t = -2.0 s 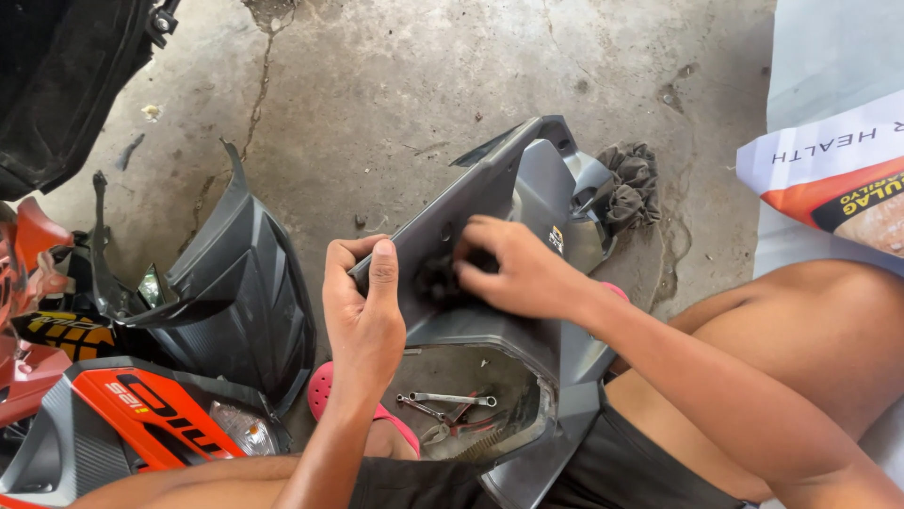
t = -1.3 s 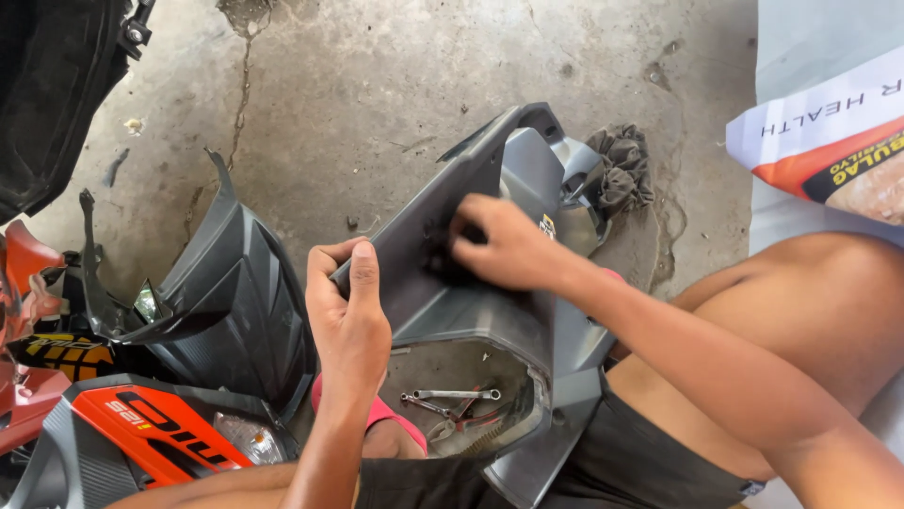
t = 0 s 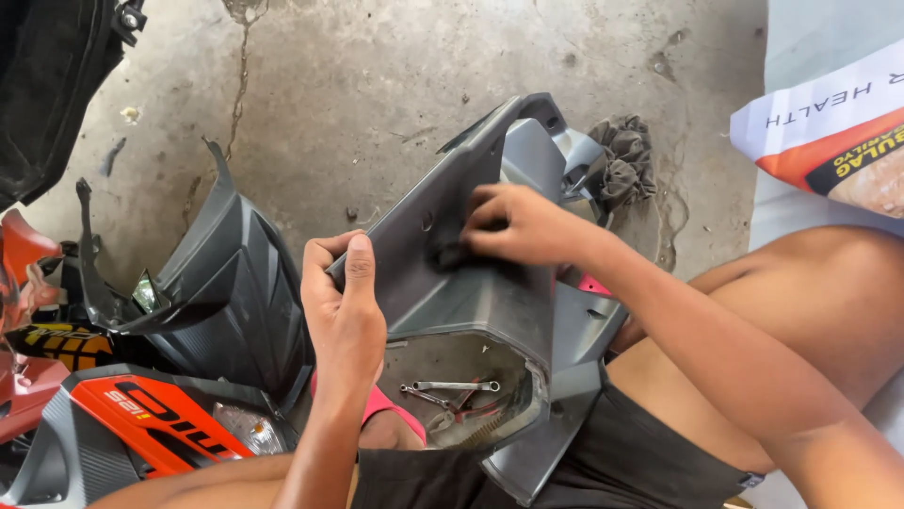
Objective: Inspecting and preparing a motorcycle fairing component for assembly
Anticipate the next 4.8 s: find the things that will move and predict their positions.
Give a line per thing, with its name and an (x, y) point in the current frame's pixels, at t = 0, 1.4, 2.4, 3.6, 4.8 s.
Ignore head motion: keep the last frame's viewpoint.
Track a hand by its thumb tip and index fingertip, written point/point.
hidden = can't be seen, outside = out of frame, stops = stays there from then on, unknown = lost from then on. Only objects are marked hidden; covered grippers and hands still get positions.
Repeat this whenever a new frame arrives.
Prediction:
small black wiping cloth: (459, 242) (461, 263) (457, 294) (441, 303) (452, 245)
right hand: (472, 243)/(472, 244) (458, 272)/(462, 272) (453, 287)/(453, 291) (435, 310)/(435, 307) (464, 254)/(442, 226)

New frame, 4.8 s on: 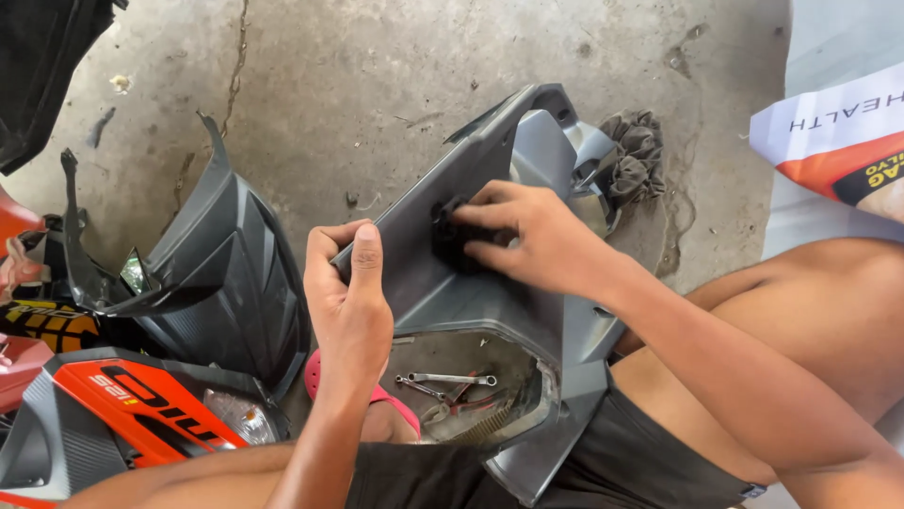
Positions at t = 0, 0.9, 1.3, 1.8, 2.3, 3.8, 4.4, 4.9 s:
small black wiping cloth: (460, 236) (505, 181) (510, 176) (466, 226) (503, 182) (447, 259) (487, 195) (469, 228)
right hand: (473, 247)/(452, 217) (505, 202)/(497, 173) (508, 194)/(502, 170) (465, 243)/(455, 223) (490, 197)/(497, 178) (444, 275)/(428, 260) (486, 206)/(487, 190) (470, 246)/(463, 225)

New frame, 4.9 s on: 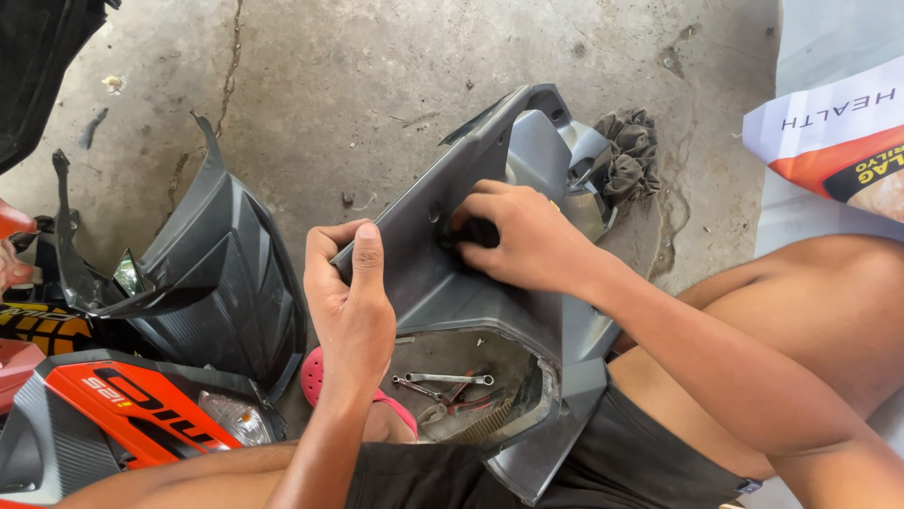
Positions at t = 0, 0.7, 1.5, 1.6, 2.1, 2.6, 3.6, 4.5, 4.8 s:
small black wiping cloth: (469, 233) (484, 207) (522, 139) (524, 128) (497, 152) (459, 188) (443, 259) (497, 213) (510, 218)
right hand: (469, 251)/(463, 230) (470, 199)/(473, 187) (522, 125)/(521, 107) (529, 122)/(529, 96) (518, 137)/(517, 131) (460, 200)/(470, 143) (448, 264)/(420, 257) (497, 224)/(496, 207) (503, 224)/(518, 219)

